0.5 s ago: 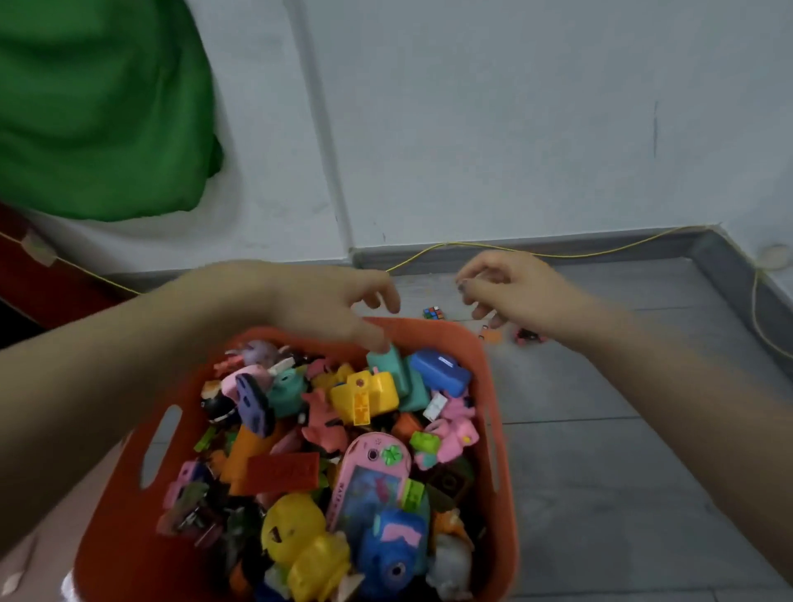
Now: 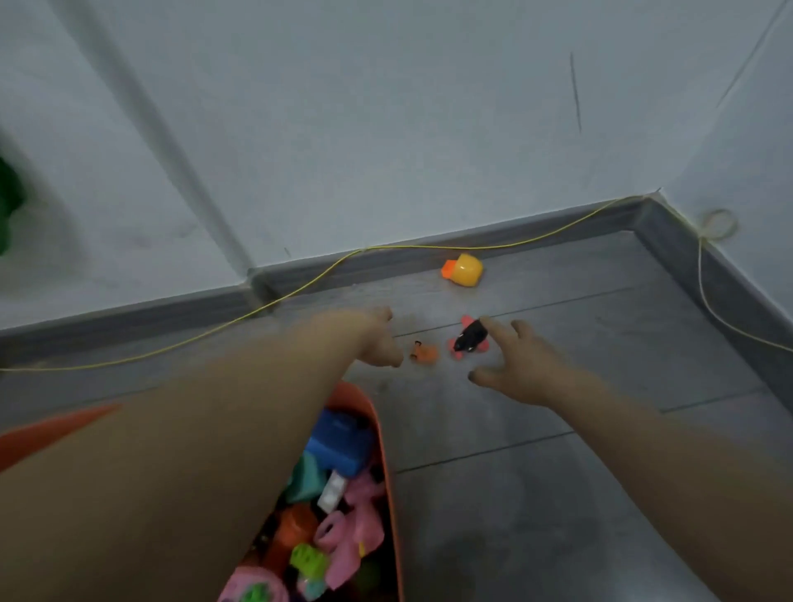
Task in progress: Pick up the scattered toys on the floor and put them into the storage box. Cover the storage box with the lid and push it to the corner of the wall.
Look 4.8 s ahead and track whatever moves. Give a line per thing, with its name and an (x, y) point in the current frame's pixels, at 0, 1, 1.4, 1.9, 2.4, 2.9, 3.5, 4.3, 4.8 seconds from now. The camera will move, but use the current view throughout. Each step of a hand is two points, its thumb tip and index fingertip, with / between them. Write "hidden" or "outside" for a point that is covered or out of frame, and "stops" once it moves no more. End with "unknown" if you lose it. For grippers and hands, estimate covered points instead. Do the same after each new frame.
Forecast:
yellow toy with orange tip: (463, 269) (450, 267) (462, 283) (319, 228) outside stops
black toy with pink-red wheels: (470, 338) (460, 320) (456, 313) (351, 296) outside stops
small orange toy: (424, 354) (438, 350) (382, 332) (226, 282) outside stops
mini puzzle cube: (363, 351) (417, 327) (369, 327) (234, 327) (61, 593) stops
left hand: (399, 356)/(381, 313) (441, 354)/(429, 332) (429, 339)/(408, 340) (272, 303)/(244, 324) (2, 584)/(16, 562) outside outside outside outside
right hand: (470, 373)/(481, 317) (442, 290)/(439, 266) (453, 292)/(451, 281) (297, 255)/(318, 233) outside/(86, 533) outside outside outside outside

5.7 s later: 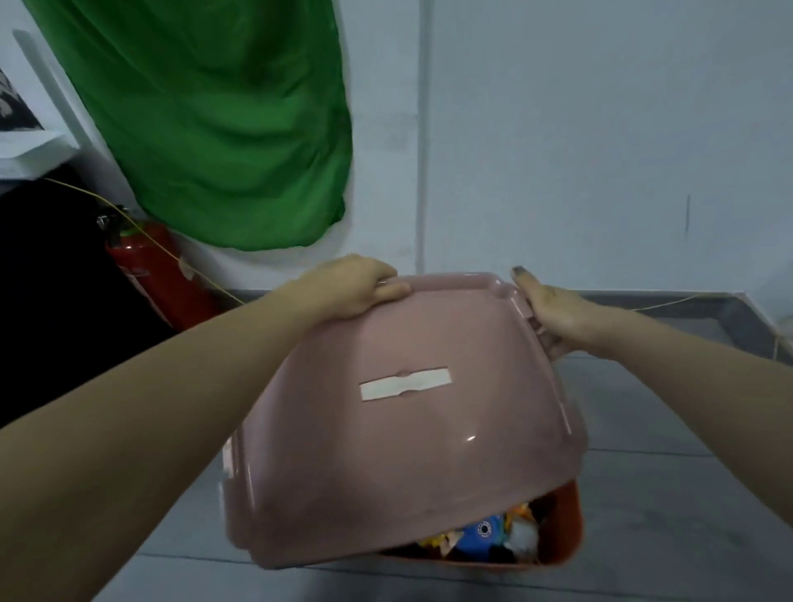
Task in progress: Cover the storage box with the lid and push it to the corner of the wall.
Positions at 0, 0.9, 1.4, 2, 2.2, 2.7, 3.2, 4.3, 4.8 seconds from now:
pink box lid: (403, 410) (424, 437) (420, 438) (421, 442) (424, 442) (424, 444) (425, 447) (554, 309) outside
left hand: (411, 284)/(374, 296) (374, 334)/(331, 330) (354, 347)/(328, 353) (334, 356)/(304, 365) (333, 353)/(303, 361) (332, 355)/(310, 365) (325, 351)/(291, 382) (438, 229)/(398, 276) (657, 64)/(609, 143)
right hand: (515, 268)/(509, 323) (535, 350)/(543, 377) (529, 355)/(537, 369) (528, 357)/(535, 369) (531, 358)/(537, 369) (535, 359)/(542, 369) (547, 359)/(557, 376) (662, 292)/(661, 352) outside

